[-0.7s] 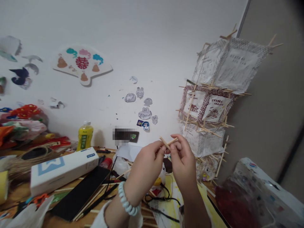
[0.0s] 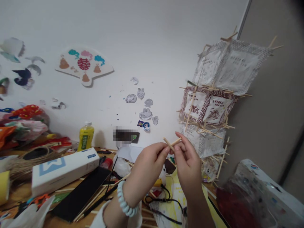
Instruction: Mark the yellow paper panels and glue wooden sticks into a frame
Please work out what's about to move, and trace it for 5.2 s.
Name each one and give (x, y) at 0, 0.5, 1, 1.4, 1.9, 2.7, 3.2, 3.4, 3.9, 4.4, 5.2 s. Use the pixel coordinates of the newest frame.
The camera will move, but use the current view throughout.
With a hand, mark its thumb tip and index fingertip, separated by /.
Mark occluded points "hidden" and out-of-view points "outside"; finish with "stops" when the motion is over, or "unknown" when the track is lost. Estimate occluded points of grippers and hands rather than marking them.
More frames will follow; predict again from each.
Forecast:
crossed pair of glued wooden sticks: (171, 146) (170, 146) (170, 146) (170, 145) (170, 147) (169, 146) (168, 144) (165, 142) (164, 153) (165, 168) (164, 168)
left hand: (170, 148)/(172, 157) (168, 148)/(172, 157) (170, 148)/(172, 157) (169, 148)/(172, 157) (169, 148)/(173, 157) (169, 149)/(173, 157) (168, 147)/(167, 157) (166, 145)/(164, 156) (169, 160)/(164, 168) (174, 171)/(162, 180) (172, 169)/(161, 181)
right hand: (177, 145)/(174, 133) (175, 146)/(173, 136) (174, 146)/(172, 136) (174, 145)/(173, 134) (174, 147)/(171, 139) (174, 146)/(171, 139) (173, 146)/(173, 133) (171, 146)/(168, 136) (170, 153)/(162, 154) (169, 158)/(164, 165) (168, 159)/(168, 171)

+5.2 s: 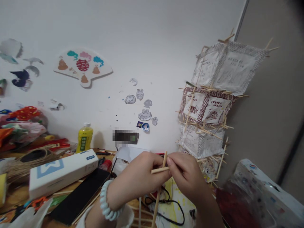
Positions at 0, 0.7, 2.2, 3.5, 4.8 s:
crossed pair of glued wooden sticks: (163, 169) (163, 170) (166, 147) (165, 145) (143, 134)
left hand: (171, 170)/(160, 182) (175, 173)/(165, 184) (167, 148)/(169, 155) (167, 147)/(167, 156) (136, 129)/(136, 139)
right hand: (167, 159)/(167, 172) (167, 158)/(171, 173) (171, 146)/(168, 156) (170, 145)/(166, 153) (175, 149)/(173, 156)

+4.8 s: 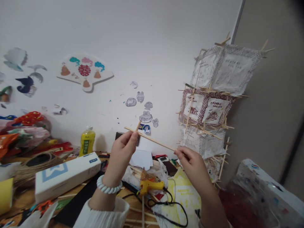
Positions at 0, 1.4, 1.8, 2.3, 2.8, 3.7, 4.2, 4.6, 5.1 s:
crossed pair of glued wooden sticks: (145, 136) (154, 133) (162, 118) (149, 128) (140, 124) (118, 114) (153, 144) (155, 147) (152, 143)
single wooden stick: hidden hidden hidden hidden (118, 223) (113, 171) (125, 162) (134, 177) (127, 159)
left hand: (138, 132)/(138, 142) (146, 139)/(150, 139) (143, 136)/(142, 137) (135, 147)/(133, 155) unknown
right hand: (176, 150)/(174, 158) (191, 150)/(189, 153) (197, 144)/(192, 146) (193, 145)/(192, 143) (126, 208)/(125, 206) (114, 180)/(111, 182) (125, 168)/(123, 169) (135, 158)/(134, 159) (128, 164)/(130, 160)

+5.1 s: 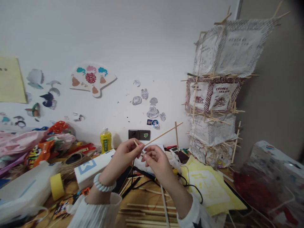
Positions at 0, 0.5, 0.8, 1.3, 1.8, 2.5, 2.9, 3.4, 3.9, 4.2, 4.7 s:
crossed pair of glued wooden sticks: (161, 136) (169, 142) (171, 144) (144, 117) (141, 115) (167, 133) (175, 141) (175, 140) (175, 140) (172, 143) (167, 144)
single wooden stick: (142, 151) (151, 172) (148, 165) (143, 150) (148, 148) (155, 161) (154, 170) (153, 182) (154, 180) (155, 179) (153, 171)
left hand: (146, 145)/(143, 150) (148, 149)/(144, 156) (149, 150)/(149, 155) (130, 136)/(132, 140) (130, 135)/(132, 140) (150, 145)/(150, 149) (151, 148)/(149, 156) (151, 150)/(145, 161) (152, 150)/(146, 160) (150, 148)/(143, 159) (150, 145)/(144, 139)
right hand: (143, 155)/(144, 152) (153, 146)/(152, 148) (156, 145)/(155, 150) (151, 155)/(151, 154) (186, 133)/(185, 131) (151, 148)/(149, 144) (164, 140)/(159, 143) (162, 142)/(158, 146) (161, 142)/(158, 146) (162, 142)/(160, 145) (164, 141)/(161, 144)

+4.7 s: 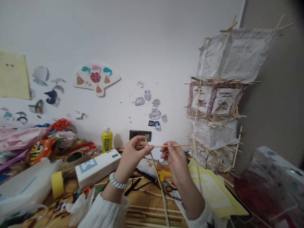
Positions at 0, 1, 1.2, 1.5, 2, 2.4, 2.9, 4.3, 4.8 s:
crossed pair of glued wooden sticks: (171, 146) (170, 145) (170, 146) (168, 145) (163, 140) (131, 126) (130, 127) (162, 146) (166, 145)
single wooden stick: (157, 172) (141, 178) (144, 178) (147, 175) (142, 170) (115, 165) (107, 161) (155, 143) (151, 149)
yellow hot glue gun: (164, 175) (164, 175) (164, 175) (164, 175) (164, 175) (164, 175) (161, 174) (178, 142) (186, 140)
left hand: (154, 146)/(148, 140) (153, 143)/(150, 146) (153, 142)/(150, 147) (152, 141)/(149, 145) (143, 138)/(140, 143) (109, 130)/(105, 136) (111, 132)/(105, 134) (157, 144)/(155, 147) (159, 149)/(157, 159)
right hand: (168, 142)/(165, 145) (169, 141)/(165, 145) (169, 141)/(165, 145) (169, 142)/(165, 145) (162, 145)/(160, 144) (160, 160)/(159, 169) (163, 173)/(163, 172) (167, 144)/(163, 143) (176, 142)/(174, 141)

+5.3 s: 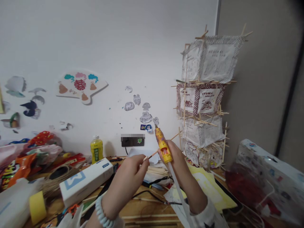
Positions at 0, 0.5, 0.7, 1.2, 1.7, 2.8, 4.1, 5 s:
crossed pair of glued wooden sticks: (154, 154) (151, 128) (149, 128) (147, 127) (146, 127) (147, 126) (145, 125) (145, 123)
single wooden stick: (133, 152) (127, 148) (124, 148) (122, 149) (121, 149) (120, 147) (142, 143) (140, 146)
yellow hot glue gun: (163, 147) (166, 154) (161, 160) (155, 164) (156, 164) (144, 180) (146, 183) (146, 183)
left hand: (149, 159)/(147, 172) (133, 146)/(134, 158) (131, 146)/(132, 158) (129, 146)/(130, 160) (127, 146)/(128, 160) (128, 145)/(130, 156) (127, 145)/(130, 154) (125, 144)/(127, 154)
right hand: (161, 150)/(161, 149) (155, 155)/(159, 160) (150, 161)/(155, 167) (147, 164)/(155, 169) (148, 164)/(153, 166) (146, 179)/(146, 171) (149, 153)/(147, 159) (146, 156)/(145, 162)

